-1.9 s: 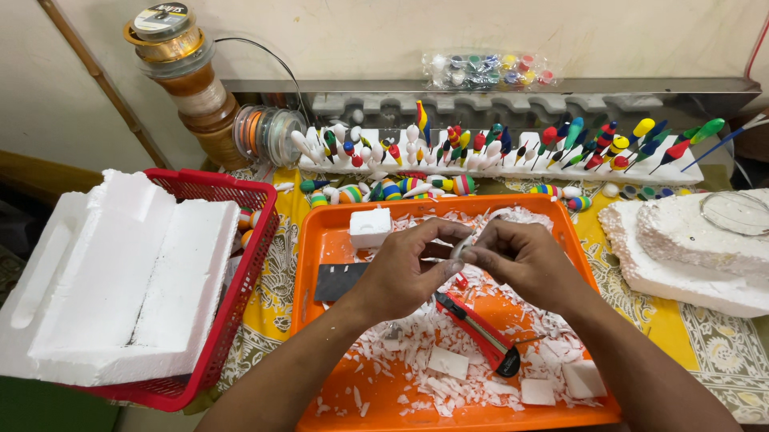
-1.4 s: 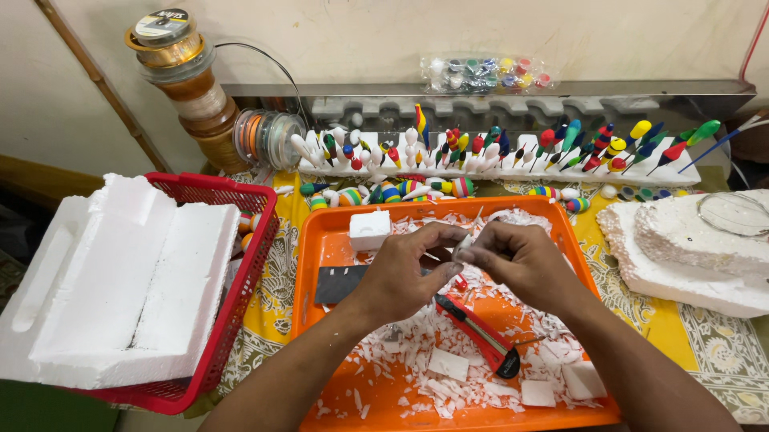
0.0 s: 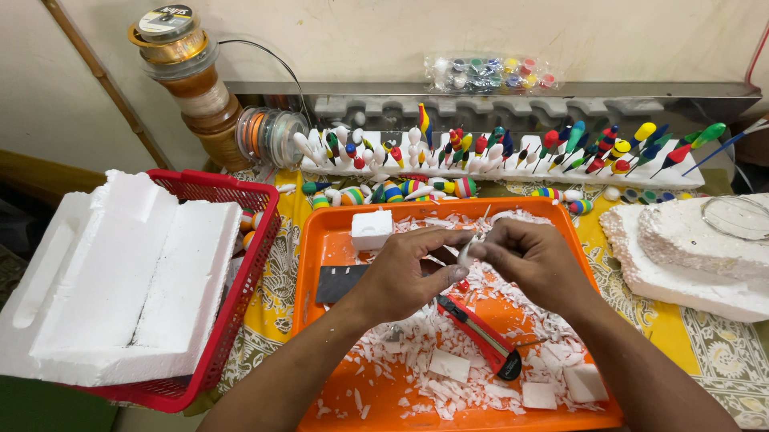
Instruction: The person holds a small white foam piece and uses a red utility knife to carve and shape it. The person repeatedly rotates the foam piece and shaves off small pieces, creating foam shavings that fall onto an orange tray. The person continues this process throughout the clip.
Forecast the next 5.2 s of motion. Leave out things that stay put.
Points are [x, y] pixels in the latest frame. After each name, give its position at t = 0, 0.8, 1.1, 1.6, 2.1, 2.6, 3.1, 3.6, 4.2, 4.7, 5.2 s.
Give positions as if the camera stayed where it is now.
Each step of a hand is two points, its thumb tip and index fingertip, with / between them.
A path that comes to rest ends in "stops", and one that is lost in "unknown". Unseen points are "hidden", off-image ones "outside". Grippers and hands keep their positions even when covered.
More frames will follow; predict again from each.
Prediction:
white foam float on a thin stick: [466, 254] [454, 237] [450, 240] [448, 241] [453, 236] [461, 248] [464, 248] [462, 253] [465, 252] [464, 244] [461, 246]
small dark piece of sandpaper: hidden [488, 207] [480, 214] [477, 218] [474, 240] [471, 242] [464, 251] [469, 245] [475, 235] hidden hidden
left hand: [463, 269]/[472, 238] [451, 259]/[458, 224] [453, 250]/[454, 219] [450, 245]/[455, 221] [454, 253]/[457, 226] [463, 263]/[470, 232] stops
right hand: [474, 246]/[481, 262] [492, 206]/[493, 219] [485, 211]/[488, 229] [481, 216]/[485, 231] [479, 239]/[480, 250] [473, 242]/[480, 253] [466, 250]/[475, 260] [470, 245]/[478, 256] [476, 237]/[485, 248] [465, 256]/[477, 267] [463, 257]/[474, 268]

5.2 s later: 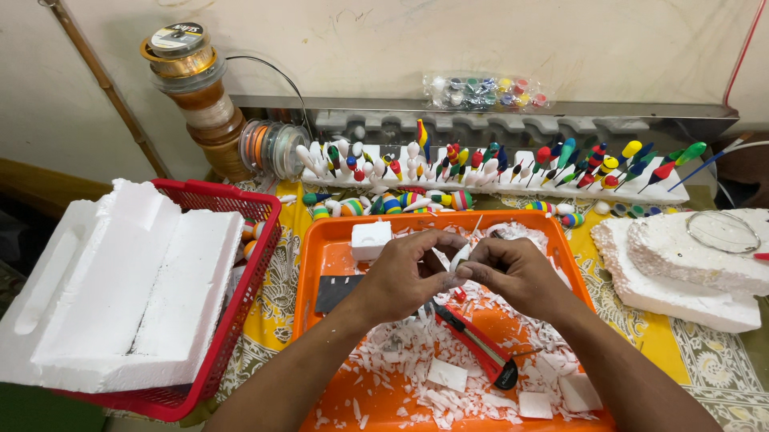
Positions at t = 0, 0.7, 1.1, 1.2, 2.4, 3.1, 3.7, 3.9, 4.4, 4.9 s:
small dark piece of sandpaper: hidden hidden hidden hidden hidden hidden [464, 259] [472, 254] [492, 239] [481, 239]
left hand: [460, 279]/[465, 246] [458, 279]/[466, 246] [460, 279]/[467, 249] [460, 280]/[467, 249] [460, 282]/[466, 253] [464, 284]/[464, 255] [461, 281]/[460, 257] [463, 271]/[456, 255] [454, 273]/[457, 247] [448, 261]/[462, 244]
right hand: [462, 268]/[472, 279] [462, 270]/[471, 282] [463, 270]/[473, 282] [465, 268]/[476, 278] [465, 267]/[474, 278] [464, 262]/[474, 281] [468, 256]/[480, 275] [456, 263]/[472, 282] [493, 238]/[498, 257] [484, 235]/[489, 253]

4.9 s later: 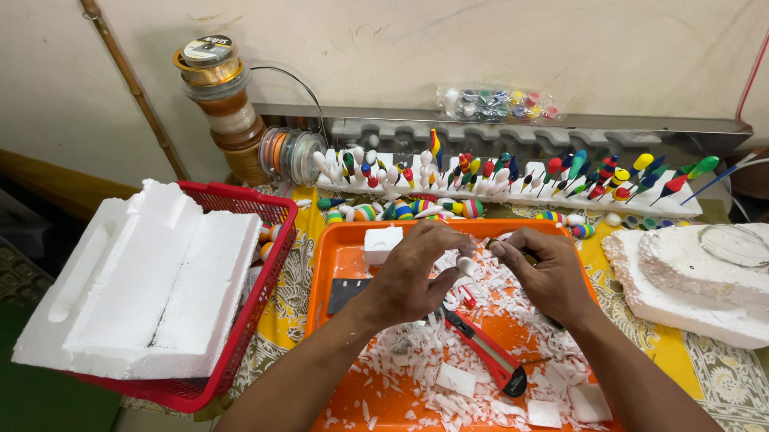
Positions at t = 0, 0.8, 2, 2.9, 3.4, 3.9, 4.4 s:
small dark piece of sandpaper: [491, 245] [481, 267] [474, 270] [475, 267] hidden hidden hidden
left hand: [459, 266]/[474, 249] [469, 276]/[473, 249] stops
right hand: [494, 241]/[499, 259] [482, 264]/[490, 279] [475, 267]/[484, 285] stops

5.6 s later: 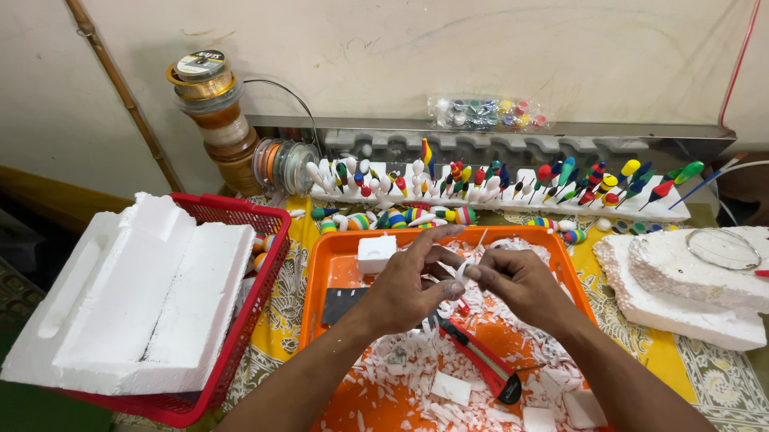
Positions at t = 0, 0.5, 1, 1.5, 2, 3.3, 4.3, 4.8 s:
left hand: [460, 289]/[461, 230] [459, 287]/[461, 228] [466, 292]/[469, 259] [463, 295]/[466, 265] [455, 291]/[462, 262] [460, 294]/[463, 262] [463, 296]/[469, 259] [465, 286]/[468, 259]

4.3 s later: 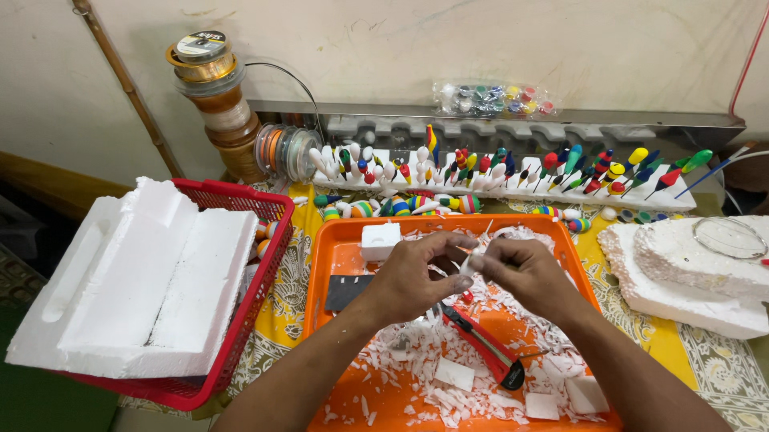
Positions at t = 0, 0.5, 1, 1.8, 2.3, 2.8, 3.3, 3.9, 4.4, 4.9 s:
white foam float on a thin stick: [469, 264] [470, 258] [469, 260] [472, 262] [472, 260] [461, 250] [453, 244] [468, 264] stops
small dark piece of sandpaper: hidden hidden hidden hidden [465, 268] [502, 232] [494, 242] [482, 256] [471, 264] [475, 258]
left hand: [468, 283]/[475, 247] [471, 274]/[473, 247] [467, 280]/[472, 254] [470, 283]/[476, 249] [468, 278]/[475, 252] [462, 269]/[462, 214] [464, 260]/[463, 240] [465, 274]/[472, 254] [467, 275]/[476, 246] [468, 274]/[477, 250]
right hand: [472, 259]/[481, 281] [466, 269]/[476, 287] [468, 267]/[479, 287] [471, 261]/[480, 283] [466, 270]/[479, 291] [504, 232]/[502, 257] [472, 266]/[474, 287] [486, 248]/[493, 275] [472, 260]/[480, 278] [480, 256]/[489, 279]

